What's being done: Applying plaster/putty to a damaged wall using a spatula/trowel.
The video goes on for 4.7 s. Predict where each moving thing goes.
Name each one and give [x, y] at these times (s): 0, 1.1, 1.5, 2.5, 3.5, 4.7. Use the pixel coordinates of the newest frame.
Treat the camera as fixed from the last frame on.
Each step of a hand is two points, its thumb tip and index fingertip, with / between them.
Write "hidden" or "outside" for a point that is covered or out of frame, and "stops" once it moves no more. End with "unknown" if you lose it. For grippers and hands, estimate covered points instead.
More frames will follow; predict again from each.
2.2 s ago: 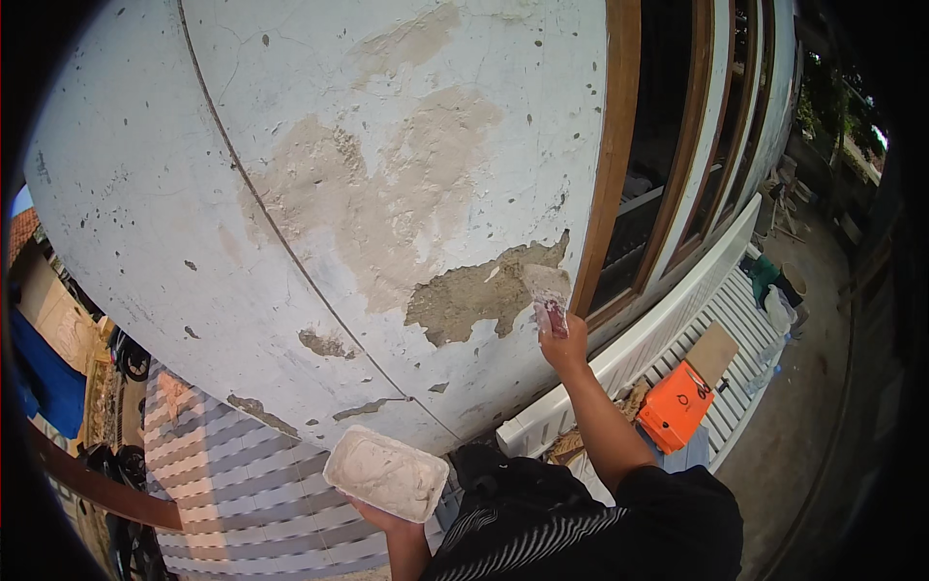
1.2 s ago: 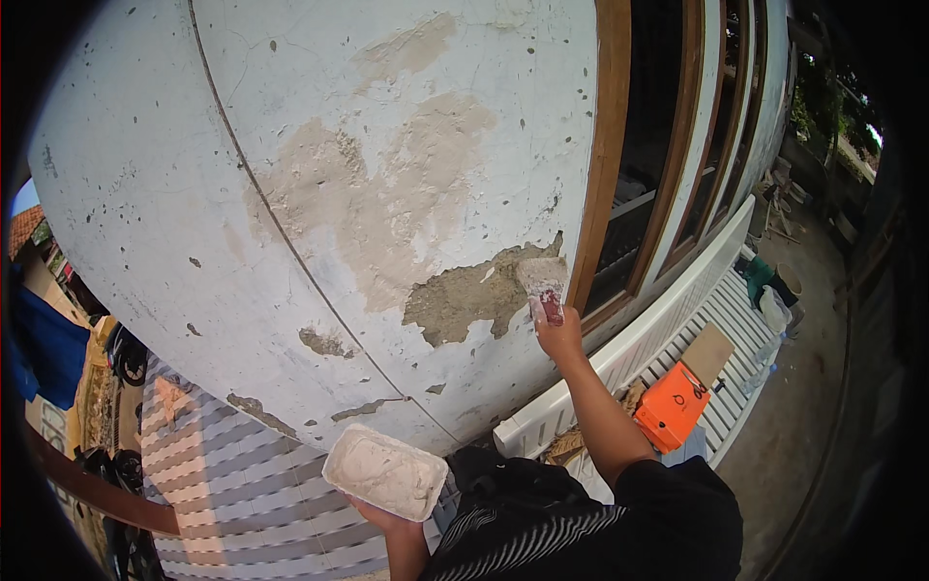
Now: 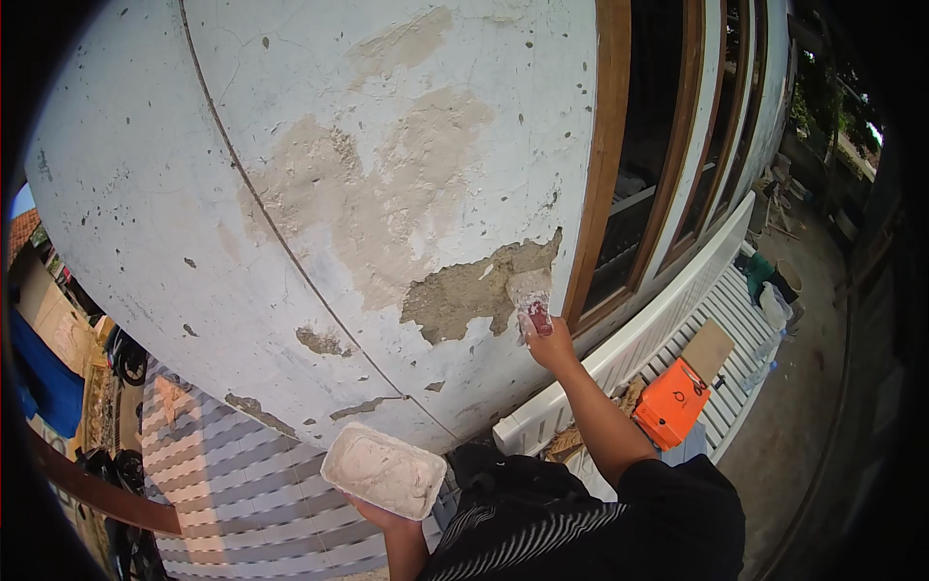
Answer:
white plastic tub of putty: hidden [380, 472] [386, 470] [377, 467] [305, 525] [323, 510]
red-handled putty scraper: [531, 299] [518, 336] [525, 338] [493, 370] [347, 506] [364, 508]
right hand: [524, 317]/[530, 331] [517, 347]/[524, 352] [517, 353]/[522, 367] [508, 385]/[512, 380] [375, 515]/[364, 507] [379, 519]/[360, 501]

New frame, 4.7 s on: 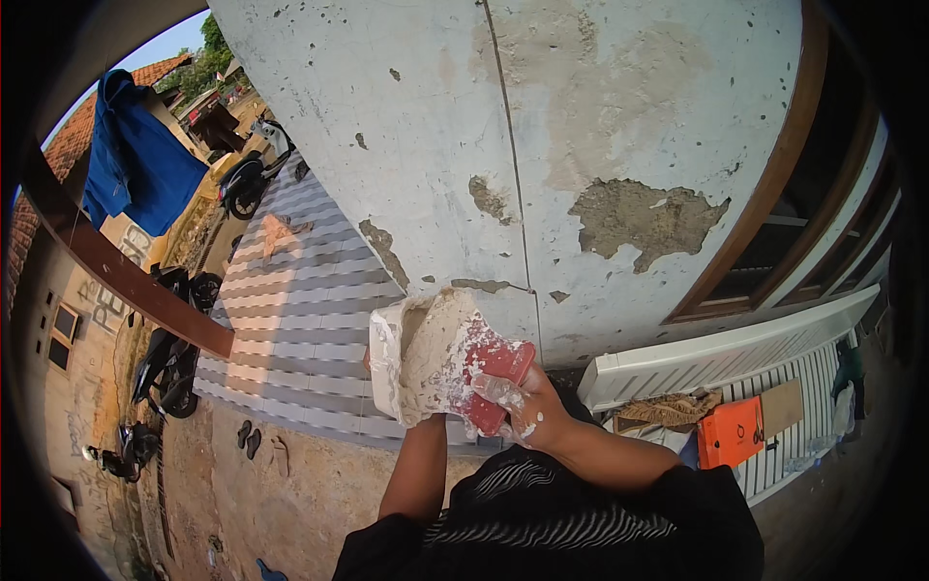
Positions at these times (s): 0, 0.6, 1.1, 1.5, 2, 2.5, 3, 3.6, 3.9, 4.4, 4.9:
white plastic tub of putty: [414, 359] [429, 347] [441, 337] [446, 342] [442, 346] [438, 351] [444, 349] [451, 348] [442, 358] [444, 370] [441, 374]
red-handled putty scraper: [467, 366] [482, 351] [491, 353] [501, 350] [532, 298] [503, 231] [515, 199] [493, 224] [492, 194] [505, 214] [510, 192]
right hand: [477, 383]/[466, 358] [499, 358]/[488, 345] [501, 379]/[496, 367] [509, 373]/[500, 354] [543, 312]/[537, 302] [524, 249]/[509, 244] [540, 205]/[533, 199] [512, 232]/[497, 228] [519, 194]/[510, 192] [524, 221]/[509, 217] [532, 193]/[521, 190]

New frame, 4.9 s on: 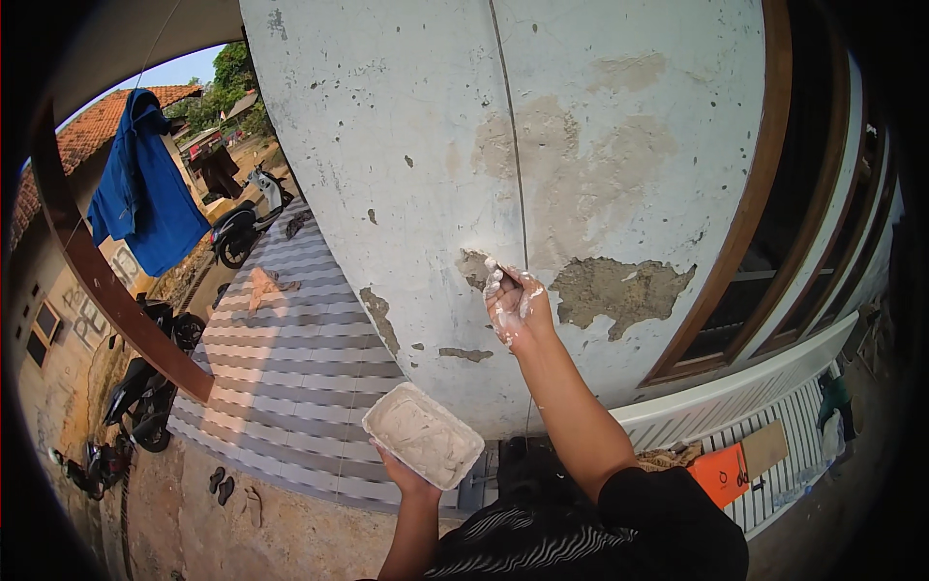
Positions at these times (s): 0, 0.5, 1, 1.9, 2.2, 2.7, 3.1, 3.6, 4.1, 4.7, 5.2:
white plastic tub of putty: [429, 432] [425, 436] [423, 440] [421, 439] [420, 443] [418, 440] [418, 443] [421, 443] [404, 452] [406, 456] [415, 443]
red-handled putty scraper: [496, 270] [503, 279] [458, 297] [467, 309] [466, 314] [463, 308] [495, 308] [481, 285] [457, 288] [443, 312] [515, 279]
right hand: [516, 271]/[506, 268] [503, 298]/[504, 285] [474, 315]/[466, 301] [472, 330]/[468, 316] [478, 337]/[471, 327] [473, 331]/[468, 319] [497, 330]/[494, 315] [479, 320]/[481, 296] [442, 320]/[456, 294] [450, 338]/[449, 317] [527, 293]/[531, 282]

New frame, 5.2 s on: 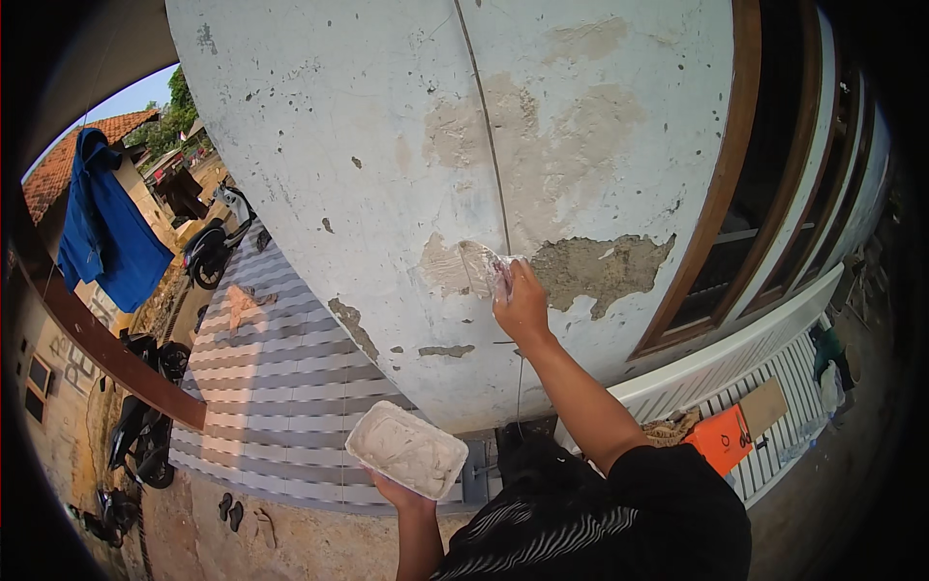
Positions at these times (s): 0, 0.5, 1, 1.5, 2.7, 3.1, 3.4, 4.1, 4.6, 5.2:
red-handled putty scraper: [486, 270] [460, 278] [453, 325] [462, 305] [471, 287] [506, 287] [470, 303] [476, 323] [483, 335] [435, 276]
right hand: [500, 283]/[503, 272] [468, 310]/[458, 288] [464, 352]/[454, 339] [465, 333]/[459, 319] [484, 294]/[489, 285] [510, 310]/[513, 297] [475, 334]/[467, 316] [488, 344]/[479, 333] [483, 355]/[478, 350] [447, 291]/[454, 276]

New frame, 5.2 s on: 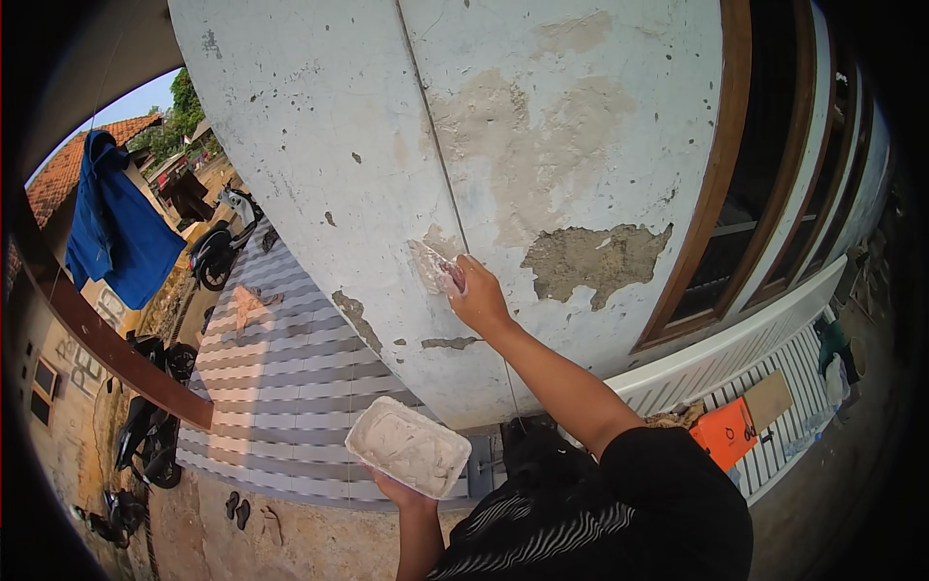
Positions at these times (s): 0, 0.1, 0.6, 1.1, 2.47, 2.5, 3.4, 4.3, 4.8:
red-handled putty scraper: [436, 267] [442, 261] [499, 264] [429, 264] [479, 253] [484, 253] [448, 294] [452, 252] [503, 251]
right hand: [448, 282]/[454, 266] [454, 274]/[462, 267] [506, 277]/[512, 269] [435, 292]/[425, 275] [487, 254]/[497, 243] [493, 253]/[503, 242] [447, 318]/[439, 306] [464, 263]/[467, 254] [516, 266]/[518, 252]

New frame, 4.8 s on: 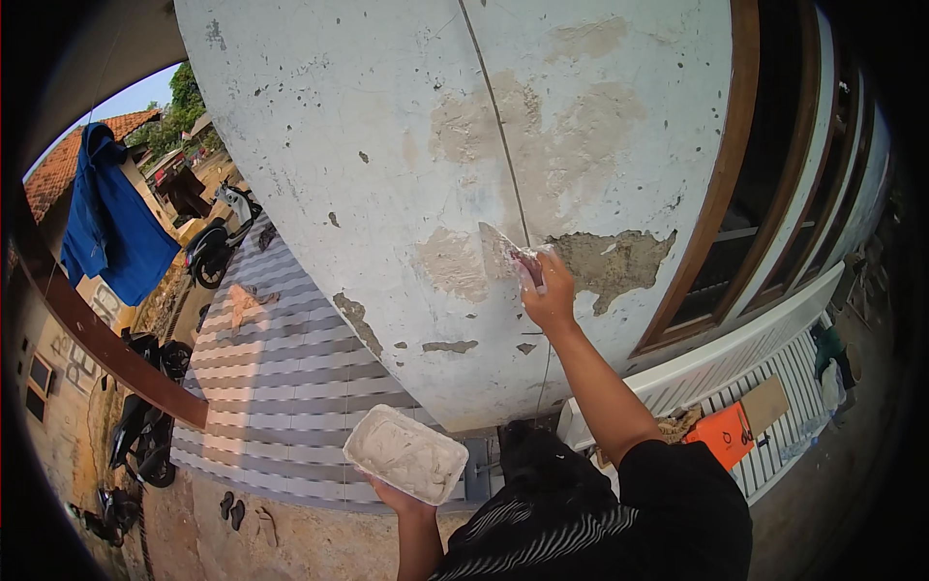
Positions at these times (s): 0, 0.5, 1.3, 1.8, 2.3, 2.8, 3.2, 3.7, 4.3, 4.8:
red-handled putty scraper: [509, 256] [452, 285] [421, 307] [446, 284] [496, 270] [484, 261] [447, 277] [462, 266] [480, 276] [474, 275]
right hand: [522, 270]/[525, 257] [459, 316]/[449, 301] [428, 343]/[415, 327] [461, 302]/[457, 292] [507, 287]/[507, 279] [497, 276]/[498, 266] [459, 294]/[458, 283] [478, 279]/[479, 268] [486, 286]/[488, 281] [487, 282]/[489, 276]

